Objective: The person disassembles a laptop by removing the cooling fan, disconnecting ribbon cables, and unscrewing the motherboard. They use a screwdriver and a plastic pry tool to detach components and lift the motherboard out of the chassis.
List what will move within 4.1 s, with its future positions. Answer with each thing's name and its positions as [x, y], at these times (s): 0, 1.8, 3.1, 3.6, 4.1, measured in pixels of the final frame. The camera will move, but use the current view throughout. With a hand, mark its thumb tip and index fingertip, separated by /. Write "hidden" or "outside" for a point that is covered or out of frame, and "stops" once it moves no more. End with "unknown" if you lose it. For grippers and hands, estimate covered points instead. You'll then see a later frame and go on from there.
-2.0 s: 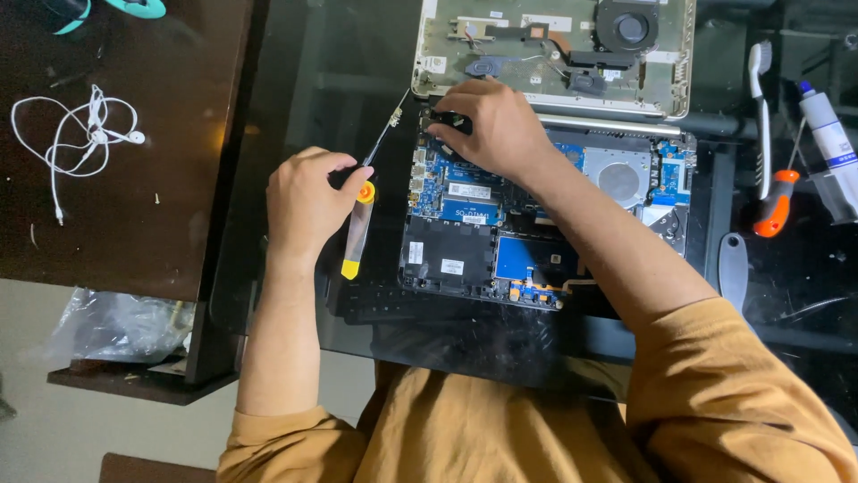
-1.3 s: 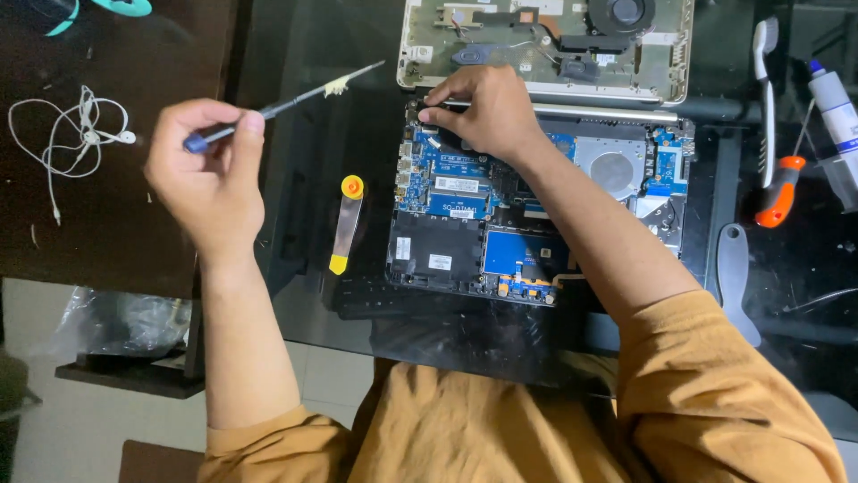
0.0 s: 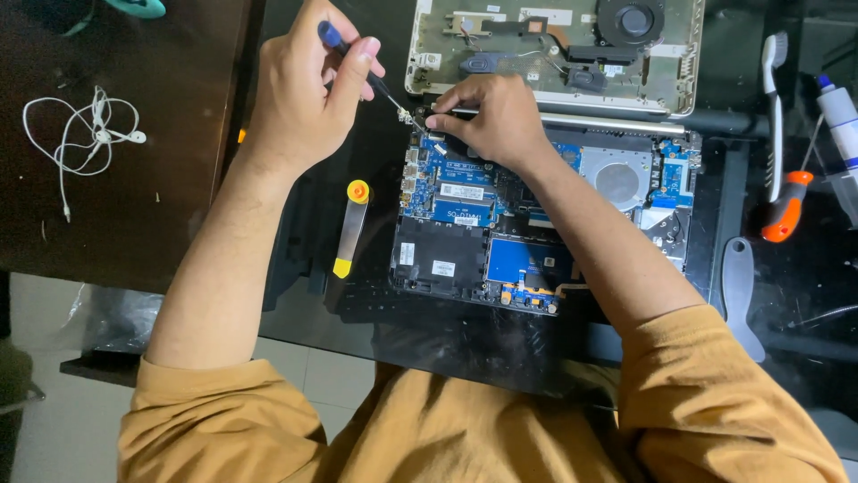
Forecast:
thin blue-handled screwdriver: [374, 81] [408, 94] hidden [412, 97] hidden
left hand: [375, 48]/[357, 48] [368, 36]/[375, 32] unknown
right hand: [424, 120]/[436, 112] [425, 120]/[426, 90] stops

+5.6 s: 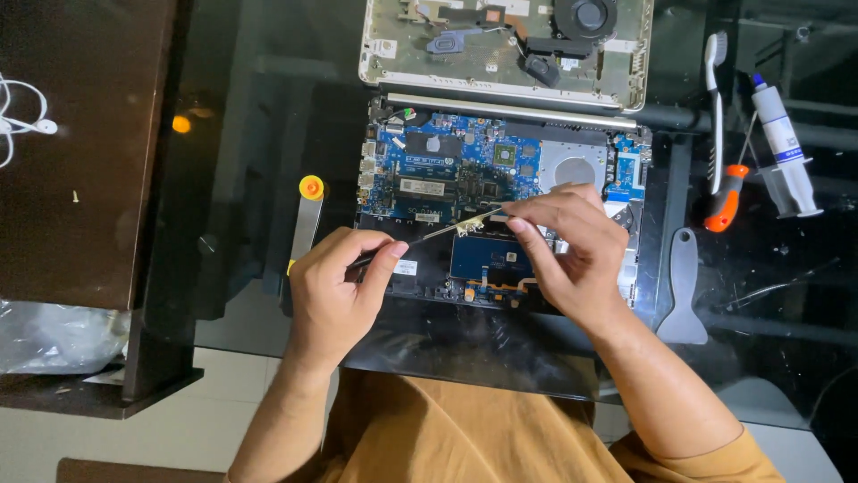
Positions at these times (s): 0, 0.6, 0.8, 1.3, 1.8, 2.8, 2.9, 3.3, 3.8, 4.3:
thin blue-handled screwdriver: [422, 239] [429, 248] [431, 248] [365, 185] [290, 185] [327, 174] [329, 178] [332, 182] [336, 182] [320, 234]
left hand: [402, 246]/[397, 247] [419, 257]/[409, 252] [420, 257]/[409, 251] [331, 216]/[338, 213] [286, 235]/[291, 240] [323, 208]/[313, 203] [326, 209]/[314, 204] [338, 208]/[321, 205] [326, 192]/[309, 197] [378, 131]/[388, 133]
right hand: [512, 218]/[501, 210] [488, 239]/[483, 230] [484, 240]/[483, 224] [508, 228]/[512, 199] [633, 195]/[649, 182] [698, 179]/[709, 170] [690, 180]/[700, 175] [679, 186]/[685, 184] [663, 186]/[675, 181] [431, 166]/[426, 160]

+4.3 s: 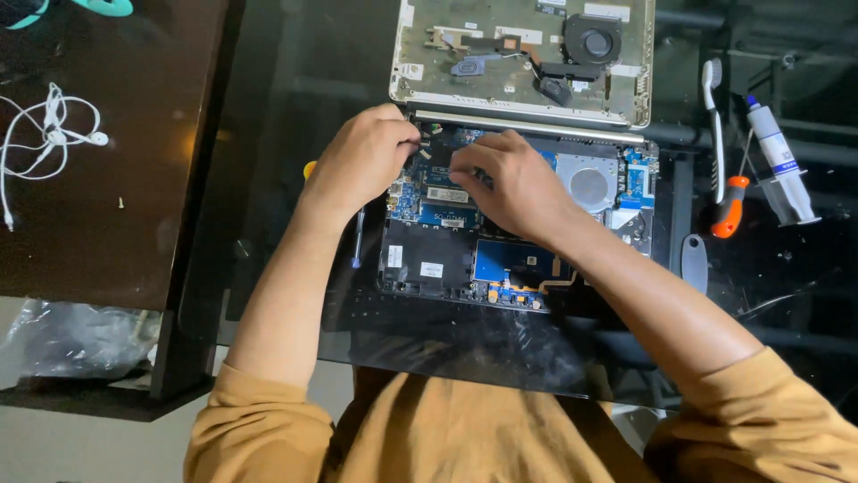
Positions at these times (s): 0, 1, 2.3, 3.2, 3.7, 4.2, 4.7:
left hand: [407, 143]/[416, 145] [401, 147]/[407, 143] [403, 140]/[408, 130] [412, 134]/[411, 128] [410, 126]/[408, 125] [411, 130]/[406, 129] [394, 121]/[393, 125]
right hand: [458, 174]/[453, 168] [427, 140]/[432, 141] [423, 129]/[430, 127] [423, 120]/[433, 122] [554, 194]/[558, 175] [658, 184]/[665, 176] [665, 189]/[666, 174]

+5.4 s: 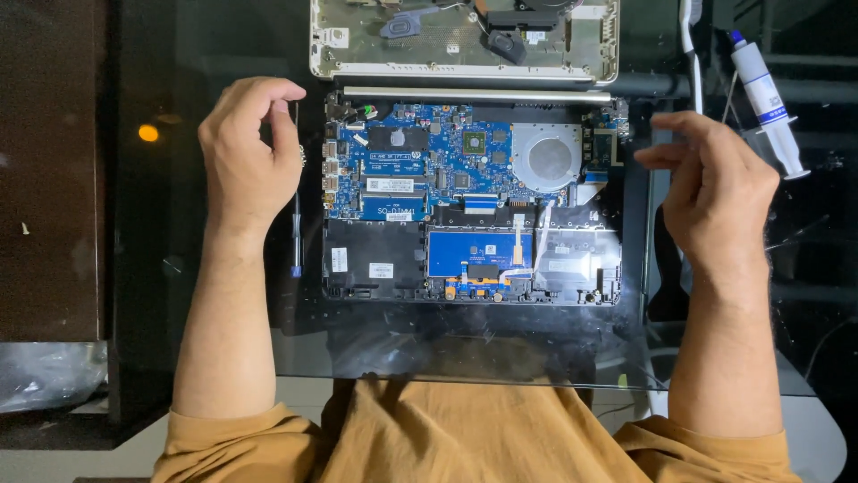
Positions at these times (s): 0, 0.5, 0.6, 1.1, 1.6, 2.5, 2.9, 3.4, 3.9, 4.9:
blue laptop motherboard: [426, 158] [426, 158] [426, 158] [426, 158] [428, 159] [431, 160] [433, 169] [434, 133] [431, 129] outside
left hand: [277, 102]/[297, 94] [290, 105]/[288, 112] [290, 105]/[288, 112] [295, 112]/[289, 114] [319, 153]/[314, 147] [337, 156]/[317, 142] [335, 173]/[318, 153] [297, 133]/[305, 102] [293, 128]/[306, 101] [261, 103]/[264, 81]
right hand: [694, 134]/[666, 128] [668, 169]/[648, 140] [646, 170]/[634, 146] [554, 213]/[550, 189] [561, 198]/[564, 180] [567, 204]/[567, 191] [581, 214]/[577, 201] [583, 199]/[579, 176] [474, 206]/[523, 62] [502, 28]/outside

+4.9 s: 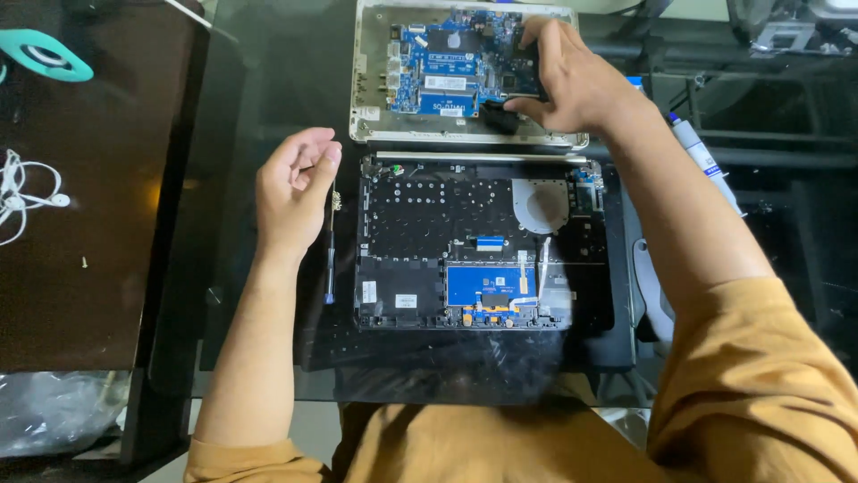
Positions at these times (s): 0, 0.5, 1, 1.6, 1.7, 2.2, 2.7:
blue laptop motherboard: [469, 64] [461, 51] [459, 40] [455, 42] [455, 42] [465, 55] [465, 55]
left hand: [334, 150]/[334, 136] [344, 162]/[344, 141] [349, 165]/[349, 145] [358, 167]/[357, 148] [359, 168]/[358, 149] [355, 171]/[348, 163] [334, 244]/[309, 238]
right hand: [509, 104]/[532, 45] [490, 88]/[509, 39] [491, 73]/[512, 26] [489, 73]/[503, 21] [489, 74]/[503, 16] [588, 149]/[600, 123] [602, 225]/[617, 202]

